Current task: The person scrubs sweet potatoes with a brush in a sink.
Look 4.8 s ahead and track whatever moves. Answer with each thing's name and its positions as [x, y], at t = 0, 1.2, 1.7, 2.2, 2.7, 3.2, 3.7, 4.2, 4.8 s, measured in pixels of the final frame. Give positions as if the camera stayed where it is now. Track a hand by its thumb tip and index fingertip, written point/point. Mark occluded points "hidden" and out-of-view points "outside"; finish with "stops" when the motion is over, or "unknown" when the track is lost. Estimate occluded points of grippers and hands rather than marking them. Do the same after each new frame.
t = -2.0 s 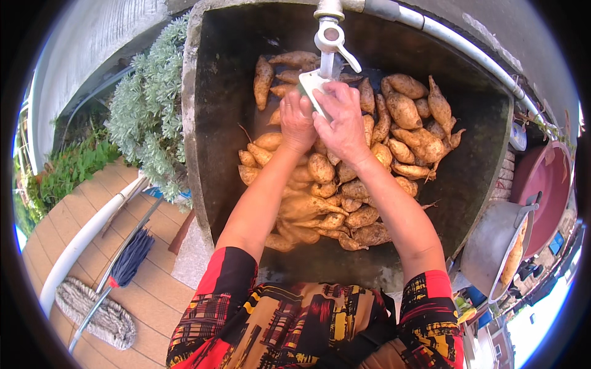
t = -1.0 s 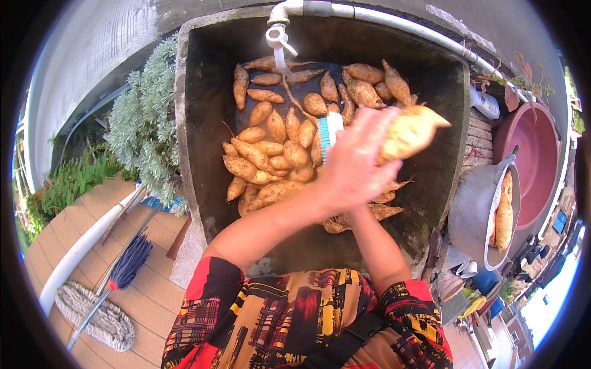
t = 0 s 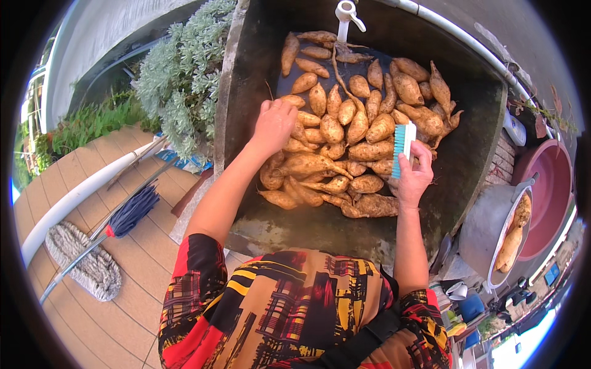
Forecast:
white scrub brush with teal bristles: [404, 150] [352, 48] [354, 51] [356, 51] [356, 54] [355, 54] [311, 75] [349, 63] [314, 86]
long tapered sweet potato: [288, 127] [332, 78] [331, 76] [332, 78] [332, 79] [330, 78] [324, 61] [328, 73] [324, 66]
left hand: [284, 123]/[289, 109] [327, 58]/[337, 52] [328, 59]/[342, 59] [325, 61]/[339, 61] [327, 59]/[340, 59] [326, 60]/[341, 65] [318, 45]/[335, 58] [323, 49]/[342, 60] [316, 50]/[334, 54]
right hand: [400, 156]/[410, 145] [350, 56]/[351, 42] [351, 59]/[354, 45] [351, 59]/[355, 43] [351, 56]/[354, 43] [347, 57]/[349, 42] [315, 94]/[310, 75] [344, 65]/[346, 51] [319, 101]/[316, 82]

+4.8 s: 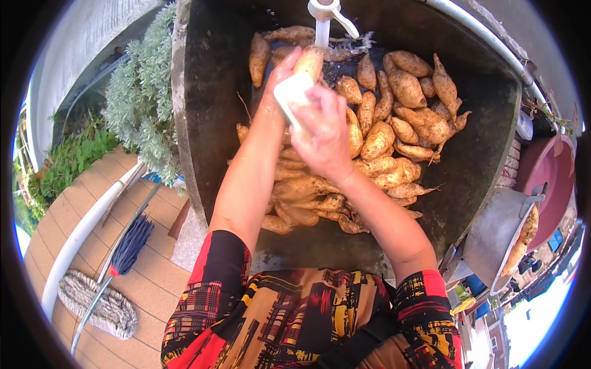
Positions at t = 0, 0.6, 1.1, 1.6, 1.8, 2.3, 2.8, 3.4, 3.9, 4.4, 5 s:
white scrub brush with teal bristles: [296, 100] [349, 73] [325, 72] [325, 72] [325, 72] [325, 72] [362, 71] [361, 68] [376, 78] [375, 83] [356, 68]
long tapered sweet potato: [306, 73] [318, 74] [529, 184] [528, 256] [529, 258] hidden hidden hidden hidden hidden hidden
small slender sweet potato: [291, 33] [291, 33] [291, 33] [291, 33] [311, 50] [307, 55] [311, 64] [307, 64] [303, 71] [308, 70] [308, 64]
left hand: [294, 49]/[317, 53] [294, 38]/[326, 45] [281, 65]/[276, 52] [305, 47]/[298, 33] [314, 61]/[313, 51] [321, 69]/[321, 51] [323, 71]/[325, 52] [319, 73]/[320, 54] [325, 74]/[331, 65] [322, 78]/[324, 66] [313, 46]/[325, 42]
right hand: [304, 121]/[298, 98] [337, 92]/[346, 74] [522, 192]/[526, 183] [520, 211]/[535, 209] [422, 100]/[428, 82] [331, 72]/[350, 56] [369, 74]/[378, 56] [348, 74]/[373, 44] [331, 66]/[333, 61] [334, 46]/[342, 48] [353, 88]/[365, 59]

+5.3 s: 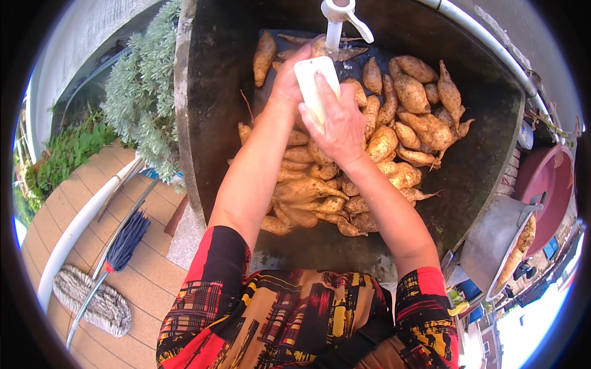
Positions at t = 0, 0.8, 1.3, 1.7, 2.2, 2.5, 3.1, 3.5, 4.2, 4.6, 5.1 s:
white scrub brush with teal bristles: [319, 88] [337, 78] [353, 67] [320, 89] [304, 108] [353, 72] [350, 57] [341, 89] [342, 67] [377, 69] [377, 69]
small slender sweet potato: [316, 54] [314, 78] [321, 85] [314, 58] [305, 57] [314, 72] [316, 74] [306, 69] [313, 73] [330, 102] [546, 244]
left hand: [307, 45]/[326, 41] [310, 58]/[324, 54] [305, 57]/[319, 63] [305, 47]/[320, 43] [297, 44]/[308, 40] [302, 48]/[317, 51] [312, 54]/[324, 52] [295, 42]/[320, 47] [306, 44]/[326, 45] [318, 76]/[338, 77] [296, 62]/[292, 48]
right hand: [308, 99]/[328, 67] [324, 83]/[341, 60] [336, 66]/[357, 55] [300, 108]/[325, 74] [294, 117]/[314, 84] [352, 70]/[354, 56] [334, 59]/[354, 44] [335, 94]/[347, 69] [323, 75]/[345, 52] [348, 122]/[346, 84] [538, 238]/[549, 238]

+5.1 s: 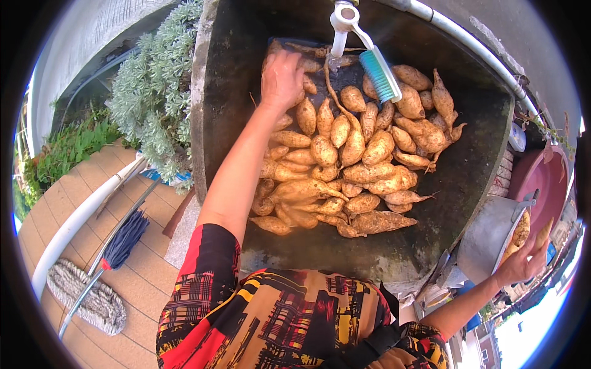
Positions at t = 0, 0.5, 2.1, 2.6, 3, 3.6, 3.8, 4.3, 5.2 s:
white scrub brush with teal bristles: [380, 75] [380, 75] [344, 63] [331, 87] [335, 76] [330, 98] [350, 62] [327, 80] [325, 112]
small short sweet potato: [308, 65] [308, 64] [325, 82] [323, 66] [317, 72] [322, 71] [329, 83] [324, 58] [323, 70]
left hand: [301, 69]/[298, 57] [312, 60]/[315, 60] [321, 61]/[335, 59] [308, 55]/[325, 62] [306, 55]/[320, 57] [306, 55]/[322, 63] [317, 58]/[331, 60] [310, 42]/[321, 47] [307, 53]/[324, 58]
right hand: [532, 232]/[544, 231] [449, 114]/[459, 105] [332, 86]/[338, 61] [318, 107]/[327, 78] [324, 93]/[335, 67] [319, 117]/[325, 87] [337, 80]/[344, 54] [321, 101]/[327, 72] [321, 126]/[329, 97]

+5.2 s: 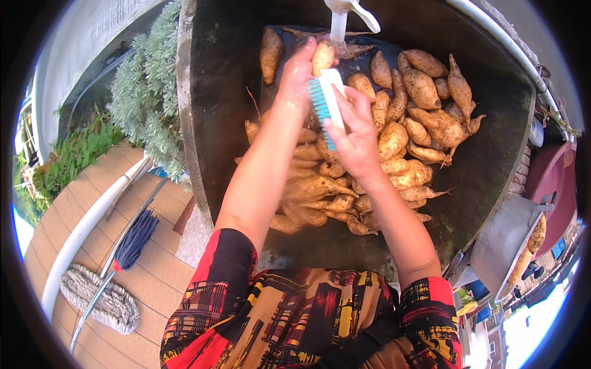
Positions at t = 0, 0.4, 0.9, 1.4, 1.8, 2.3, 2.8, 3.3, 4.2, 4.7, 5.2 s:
white scrub brush with teal bristles: [328, 106] [392, 73] [392, 73] [387, 66] [329, 84] [315, 101] [325, 91] [322, 98] [321, 99] [327, 114] [330, 89]
small short sweet potato: [322, 58] [398, 87] hidden hidden hidden hidden hidden hidden hidden hidden hidden
tapered brown sweet potato: [270, 54] [270, 54] [271, 48] [308, 58] [322, 52] [325, 66] [329, 63] [325, 63] [330, 64] [322, 68] [331, 61]
left hand: [307, 40]/[327, 44] [345, 67]/[380, 67] [286, 54]/[273, 29] [288, 43]/[318, 36] [313, 40]/[324, 30] [314, 54]/[336, 51] [315, 56]/[332, 54] [316, 49]/[328, 40] [322, 56]/[333, 47] [313, 54]/[329, 53] [319, 53]/[336, 54]
right hand: [325, 121]/[333, 88] [385, 85]/[397, 68] [541, 272]/[549, 276] [366, 81]/[390, 55] [325, 100]/[334, 67] [308, 113]/[317, 78] [317, 105]/[325, 71] [304, 108]/[322, 76] [299, 110]/[322, 76] [309, 117]/[328, 88] [311, 96]/[332, 66]

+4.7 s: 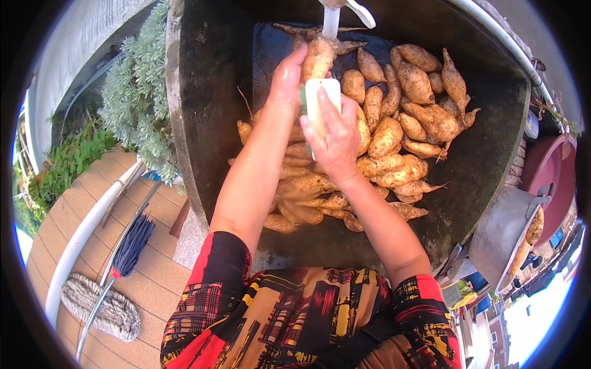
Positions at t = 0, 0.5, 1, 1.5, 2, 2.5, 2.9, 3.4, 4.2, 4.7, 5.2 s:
white scrub brush with teal bristles: [322, 111] [325, 86] [335, 85] [323, 93] [339, 71] [357, 52] [349, 56] [368, 53] [379, 61] [379, 61] [380, 56]
tapered brown sweet potato: [317, 65] [326, 57] [321, 79] [321, 64] [317, 87] [332, 83] [329, 84] [327, 78] [544, 224] [532, 261] hidden
small oblong sweet potato: [309, 47] [309, 47] [309, 47] [309, 47] [309, 47] [309, 47] [309, 47] [309, 47] [309, 47] [298, 54] [306, 50]
left hand: [308, 50]/[324, 49] [313, 49]/[331, 50] [318, 56]/[328, 52] [305, 50]/[327, 50] [323, 55]/[331, 50] [327, 50]/[339, 46] [321, 49]/[331, 39] [318, 48]/[330, 42] [276, 73]/[279, 69] [311, 57]/[291, 41] [302, 41]/[319, 36]
right hand: [304, 115]/[323, 84] [306, 93]/[327, 62] [319, 87]/[341, 60] [307, 106]/[329, 73] [324, 72]/[347, 50] [338, 54]/[360, 35] [330, 59]/[354, 38] [347, 54]/[368, 36] [528, 220]/[543, 216] [501, 187]/[521, 178] [372, 71]/[380, 43]

